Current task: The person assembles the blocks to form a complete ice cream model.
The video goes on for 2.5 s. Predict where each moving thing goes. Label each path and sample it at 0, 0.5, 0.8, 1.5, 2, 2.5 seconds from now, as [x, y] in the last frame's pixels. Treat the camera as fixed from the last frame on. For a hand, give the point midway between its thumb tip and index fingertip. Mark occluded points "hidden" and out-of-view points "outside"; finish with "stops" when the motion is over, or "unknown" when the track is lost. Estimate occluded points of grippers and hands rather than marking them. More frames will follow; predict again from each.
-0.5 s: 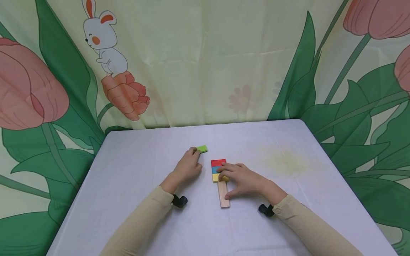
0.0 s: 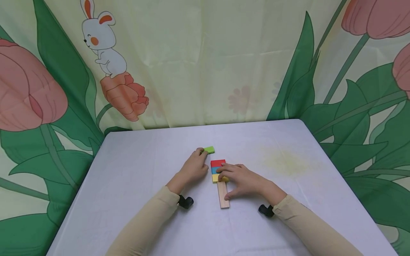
green wooden block: [208, 150] [215, 152] [214, 153] [214, 152] [215, 154] [217, 156]
right hand: [224, 192] [224, 192] [221, 183] [227, 152] [229, 155] [231, 158]

